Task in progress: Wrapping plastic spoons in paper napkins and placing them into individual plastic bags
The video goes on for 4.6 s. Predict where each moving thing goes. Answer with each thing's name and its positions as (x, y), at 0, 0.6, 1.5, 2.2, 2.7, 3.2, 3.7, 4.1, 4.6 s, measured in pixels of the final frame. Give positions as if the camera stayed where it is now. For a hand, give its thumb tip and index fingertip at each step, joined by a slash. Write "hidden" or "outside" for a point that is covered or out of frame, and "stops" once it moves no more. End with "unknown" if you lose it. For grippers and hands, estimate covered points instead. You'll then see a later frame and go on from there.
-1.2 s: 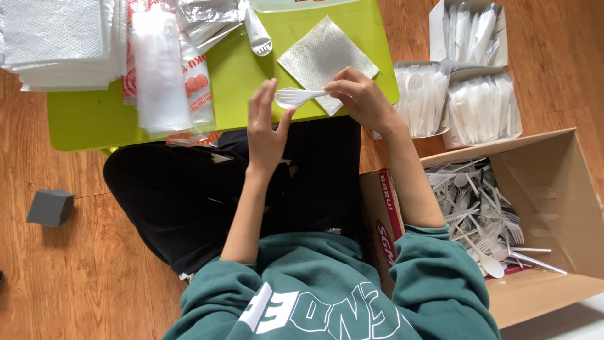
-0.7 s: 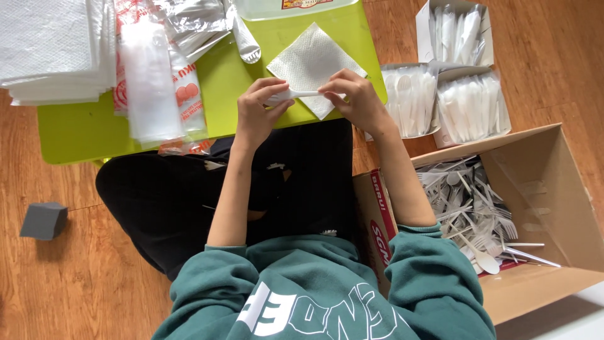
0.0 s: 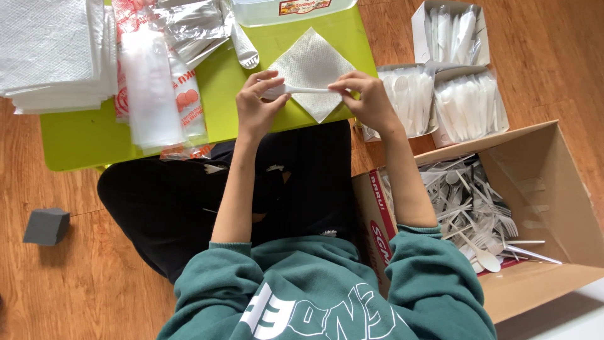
left hand: (291, 96)/(285, 79) (297, 101)/(291, 85) (296, 102)/(292, 87) (297, 102)/(293, 87) (299, 98)/(291, 83) (297, 97)/(288, 82) (299, 99)/(291, 84) (298, 101)/(289, 90) (298, 99)/(289, 92)
right hand: (337, 93)/(329, 90) (344, 90)/(340, 85) (345, 95)/(342, 97) (345, 94)/(343, 94) (347, 89)/(344, 86) (349, 91)/(345, 88) (351, 92)/(347, 89) (346, 92)/(346, 93) (345, 94)/(344, 96)

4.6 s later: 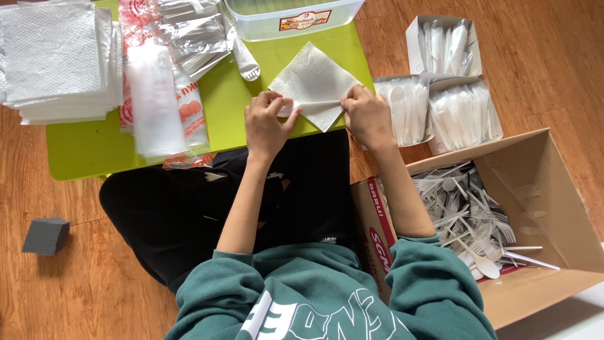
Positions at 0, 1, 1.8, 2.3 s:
left hand: (299, 110)/(290, 103) (323, 126)/(324, 123) (320, 92)/(319, 93) (318, 88)/(316, 89)
right hand: (343, 104)/(343, 106) (352, 118)/(341, 106) (350, 113)/(342, 99) (346, 107)/(342, 96)

